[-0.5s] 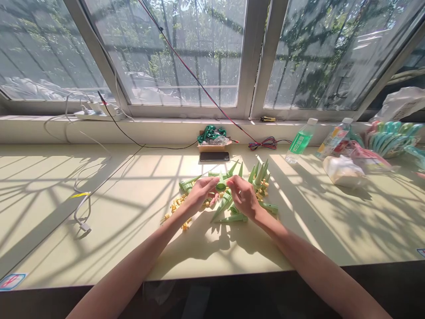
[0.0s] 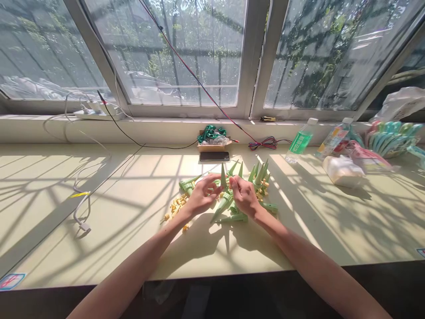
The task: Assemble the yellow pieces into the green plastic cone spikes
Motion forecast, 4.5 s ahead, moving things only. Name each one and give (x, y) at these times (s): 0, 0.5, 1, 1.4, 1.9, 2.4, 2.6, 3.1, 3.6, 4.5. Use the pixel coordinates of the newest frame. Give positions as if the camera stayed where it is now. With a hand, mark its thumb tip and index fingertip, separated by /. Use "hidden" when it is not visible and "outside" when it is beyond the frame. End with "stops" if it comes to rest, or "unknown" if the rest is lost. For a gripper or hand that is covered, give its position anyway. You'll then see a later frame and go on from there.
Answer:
green plastic cone spike: (224, 176) (224, 177) (222, 187) (224, 180) (223, 182) (221, 185) (221, 188) (221, 177) (223, 179) (225, 188)
left hand: (224, 188)/(227, 179) (221, 179)/(218, 183) (223, 180)/(221, 196) (227, 189)/(219, 192) (227, 193)/(222, 184) (217, 175)/(218, 193) (223, 179)/(221, 192) (226, 188)/(224, 187) (222, 184)/(223, 178) (223, 181)/(222, 192)

